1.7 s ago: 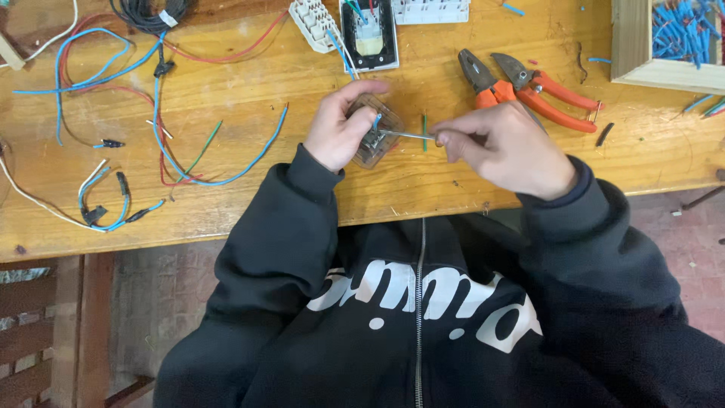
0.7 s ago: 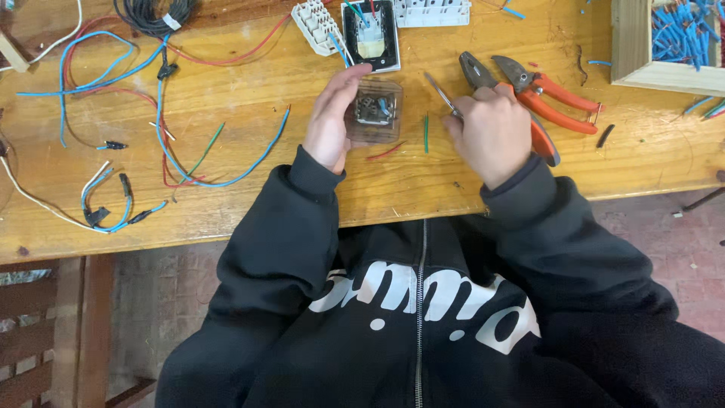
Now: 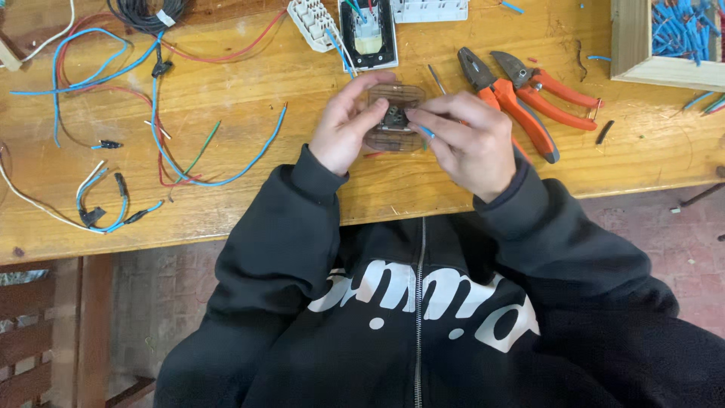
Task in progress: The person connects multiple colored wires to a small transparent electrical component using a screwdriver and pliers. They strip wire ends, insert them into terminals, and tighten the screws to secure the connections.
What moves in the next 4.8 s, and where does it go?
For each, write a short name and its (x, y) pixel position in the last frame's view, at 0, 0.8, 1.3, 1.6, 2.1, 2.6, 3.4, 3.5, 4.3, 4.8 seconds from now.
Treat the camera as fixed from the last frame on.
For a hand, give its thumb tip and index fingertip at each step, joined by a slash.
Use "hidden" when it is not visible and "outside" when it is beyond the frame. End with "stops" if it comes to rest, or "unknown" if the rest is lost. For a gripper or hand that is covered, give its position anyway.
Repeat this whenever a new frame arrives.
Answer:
transparent electrical component: (393, 118) (382, 113) (391, 104) (396, 88) (392, 94) (397, 93) (400, 94) (400, 94) (411, 100) (400, 94)
short blue wire: (423, 129) (402, 112) (411, 115) (425, 133) (434, 140) (457, 96) (445, 107) (448, 104) (441, 107) (422, 121)
left hand: (386, 101)/(396, 79) (373, 93)/(389, 88) (383, 99)/(396, 98) (384, 104)/(402, 95) (382, 98)/(390, 76) (394, 112)/(393, 75) (409, 129)/(398, 77) (407, 125)/(400, 78) (404, 118)/(407, 113) (391, 108)/(392, 105)
right hand: (417, 120)/(408, 114) (402, 142)/(403, 123) (415, 118)/(414, 121) (420, 117)/(415, 129) (431, 118)/(425, 112) (451, 107)/(442, 105) (432, 116)/(424, 113) (436, 113)/(429, 108) (432, 115)/(434, 101) (419, 123)/(428, 125)

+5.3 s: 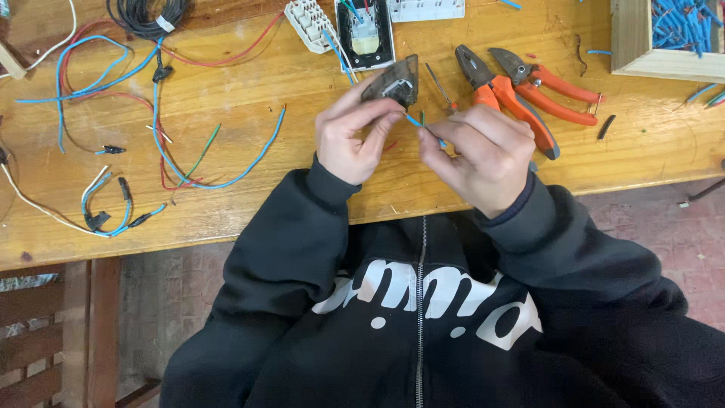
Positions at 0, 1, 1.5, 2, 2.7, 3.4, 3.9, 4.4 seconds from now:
transparent electrical component: (394, 86) (390, 80) (397, 92) (407, 101) (405, 92) (406, 97) (402, 80) (407, 84)
short blue wire: (423, 128) (425, 125) (435, 125) (447, 103) (447, 108) (453, 99) (444, 110) (441, 110)
left hand: (394, 109)/(400, 110) (393, 105)/(391, 89) (399, 114)/(385, 65) (409, 127)/(391, 60) (404, 121)/(386, 60) (393, 108)/(387, 76) (399, 113)/(384, 91) (407, 120)/(393, 94)
right hand: (424, 122)/(434, 133) (422, 142)/(454, 177) (427, 154)/(418, 105) (440, 102)/(433, 101) (441, 107)/(433, 107) (443, 100)/(443, 97) (434, 109)/(433, 102) (432, 107)/(430, 105)

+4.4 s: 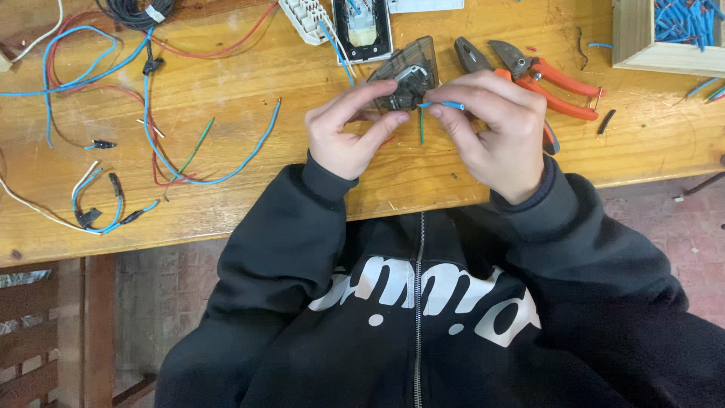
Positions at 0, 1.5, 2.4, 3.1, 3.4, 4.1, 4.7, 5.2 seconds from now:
transparent electrical component: (406, 77) (408, 121) (404, 100) (398, 81) (396, 74) (392, 75) (397, 81) (395, 90)
short blue wire: (441, 104) (441, 100) (436, 110) (427, 136) (423, 121) (449, 118) (438, 120) (453, 96)
left hand: (406, 114)/(392, 87) (408, 117)/(405, 95) (406, 115)/(397, 89) (399, 109)/(377, 115) (406, 106)/(382, 104) (400, 107)/(375, 101) (407, 111)/(383, 107) (407, 103)/(384, 99)
right hand: (432, 101)/(430, 98) (428, 107)/(426, 109) (427, 108)/(428, 112) (413, 114)/(403, 119) (416, 111)/(411, 113) (434, 104)/(427, 105) (423, 107)/(422, 112) (438, 101)/(435, 94)

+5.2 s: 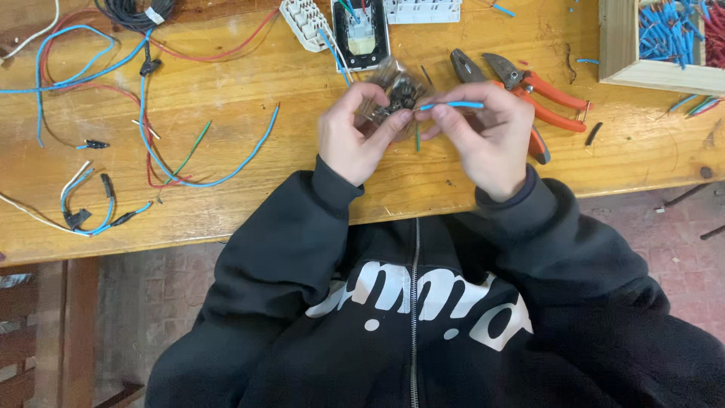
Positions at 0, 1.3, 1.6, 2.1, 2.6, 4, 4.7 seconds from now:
short blue wire: (451, 104) (437, 127) (437, 130) (407, 117) (406, 139) (419, 166) hidden
orange and grey pliers: (485, 84) (485, 84) (485, 84) (485, 84) (494, 103) (546, 144) (530, 171)
left hand: (406, 110)/(384, 105) (393, 115)/(405, 116) (389, 115)/(404, 118) (406, 121)/(420, 116) (413, 139)/(424, 136) (425, 160)/(437, 176) (441, 159)/(418, 180)
right hand: (436, 109)/(434, 102) (424, 124)/(429, 122) (425, 124)/(426, 129) (409, 133)/(407, 155) (475, 143)/(515, 120) (555, 105)/(530, 91) (562, 168)/(527, 179)

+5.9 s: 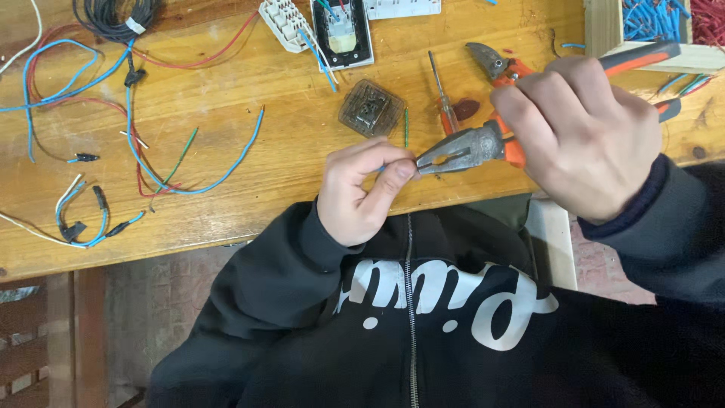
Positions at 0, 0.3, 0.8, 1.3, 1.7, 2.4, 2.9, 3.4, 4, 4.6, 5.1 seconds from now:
short blue wire: (385, 168) (393, 162) (408, 152) (406, 156) (407, 152) (403, 153) (404, 149) (382, 130) (408, 149) (410, 157) (410, 155)
orange and grey pliers: (515, 136) (503, 160) (501, 147) (511, 130) (504, 142) (511, 127) (501, 147) (503, 110) (493, 97) stops
left hand: (409, 162)/(416, 172) (414, 152)/(401, 161) (399, 151)/(400, 156) (401, 158)/(404, 161) (390, 138)/(401, 147) (395, 155)/(409, 161) (382, 135)/(404, 139) (378, 131)/(386, 136) (403, 149)/(404, 154) (407, 160)/(408, 160) (406, 157)/(415, 157)
right hand: (536, 96)/(509, 94) (506, 155)/(487, 149) (516, 151)/(473, 115) (543, 82)/(508, 79) (526, 140)/(495, 113) (545, 94)/(499, 78) (510, 151)/(481, 130) (492, 132)/(496, 85) (423, 154)/(432, 126) (426, 153)/(428, 142) (425, 141)/(420, 147)

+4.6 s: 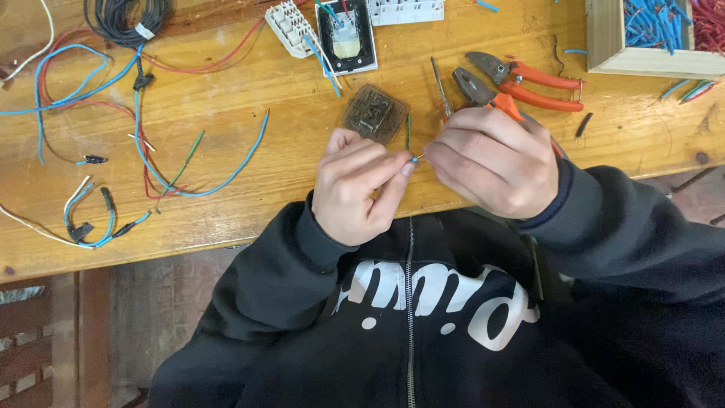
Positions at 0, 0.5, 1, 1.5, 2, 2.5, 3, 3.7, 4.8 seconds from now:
transparent electrical component: (375, 114) (375, 114) (375, 114) (375, 114) (375, 114) (375, 114) (371, 113) (389, 104) (392, 115)
short blue wire: (412, 161) (413, 159) (416, 160) (408, 155) (409, 151) (415, 104) (419, 67) (431, 93) (426, 104)
left hand: (409, 163)/(411, 164) (409, 160)/(418, 160) (411, 161)/(424, 159) (402, 158)/(417, 161) (406, 156)/(420, 160) (389, 144)/(384, 131) (387, 136)/(348, 88) (396, 125)/(384, 105) (412, 143)/(393, 112)
right hand: (428, 157)/(430, 146) (427, 145)/(422, 151) (425, 147)/(417, 153) (425, 147)/(421, 144) (428, 139)/(420, 140) (405, 132)/(395, 140) (432, 79)/(409, 71) (416, 109)/(419, 103) (408, 120)/(421, 108)

